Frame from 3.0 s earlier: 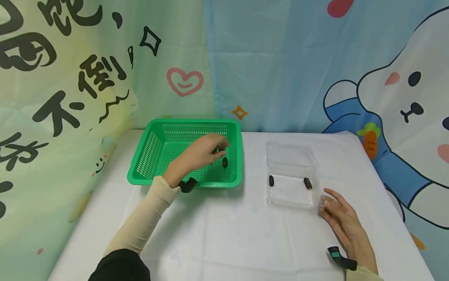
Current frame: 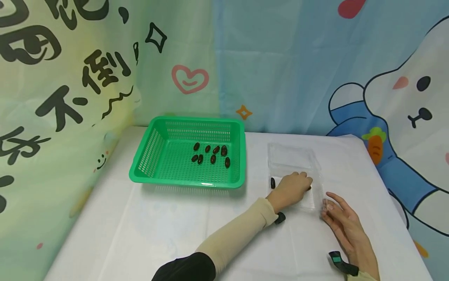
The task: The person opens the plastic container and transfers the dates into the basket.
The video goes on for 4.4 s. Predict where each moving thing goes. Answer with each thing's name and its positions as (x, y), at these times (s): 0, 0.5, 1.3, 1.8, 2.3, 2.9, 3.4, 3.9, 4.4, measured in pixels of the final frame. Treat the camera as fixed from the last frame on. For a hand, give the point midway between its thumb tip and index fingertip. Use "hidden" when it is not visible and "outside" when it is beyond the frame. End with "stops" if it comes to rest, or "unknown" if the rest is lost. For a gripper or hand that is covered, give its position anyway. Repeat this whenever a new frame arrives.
dark brown date: (309, 187) (310, 186) (304, 178) (276, 158) (248, 148) (208, 139) (188, 142) (188, 144) (189, 146)
left hand: (310, 185) (311, 183) (306, 175) (280, 159) (251, 150) (212, 139) (194, 141) (195, 146) (196, 147)

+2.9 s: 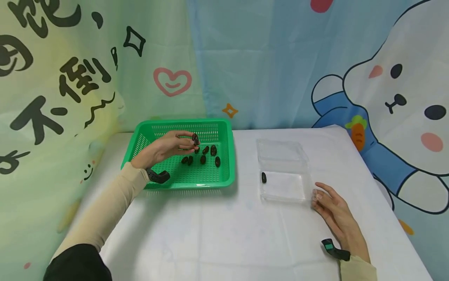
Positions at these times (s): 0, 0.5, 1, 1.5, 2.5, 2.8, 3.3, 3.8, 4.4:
dark brown date: (196, 140) (176, 144) (177, 146) stops
left hand: (201, 139) (182, 142) (184, 148) (185, 148) (182, 145) (185, 140) (204, 142) (228, 150) (263, 165)

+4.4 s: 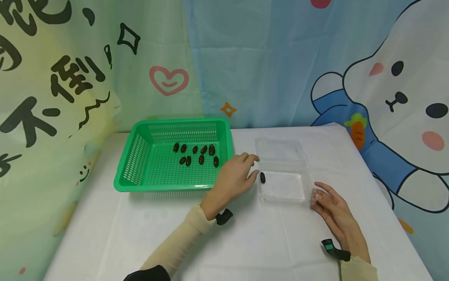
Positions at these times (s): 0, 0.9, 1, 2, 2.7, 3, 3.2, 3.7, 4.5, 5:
dark brown date: (262, 178) hidden hidden hidden (271, 169) (269, 165) (267, 165) (260, 160) (237, 158) (202, 154)
left hand: (262, 165) (270, 175) (270, 175) (271, 178) (277, 172) (276, 167) (275, 166) (269, 162) (245, 155) (209, 150)

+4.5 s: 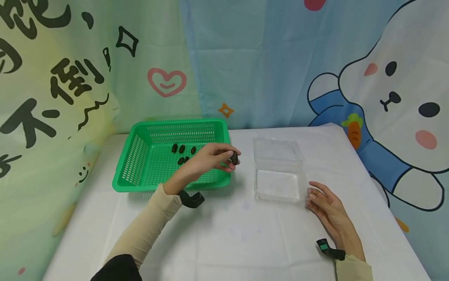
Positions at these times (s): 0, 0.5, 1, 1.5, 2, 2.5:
dark brown date: (234, 158) (200, 154) (178, 153) (169, 157) stops
left hand: (242, 154) (207, 150) (187, 149) (178, 154) (178, 157) (179, 158)

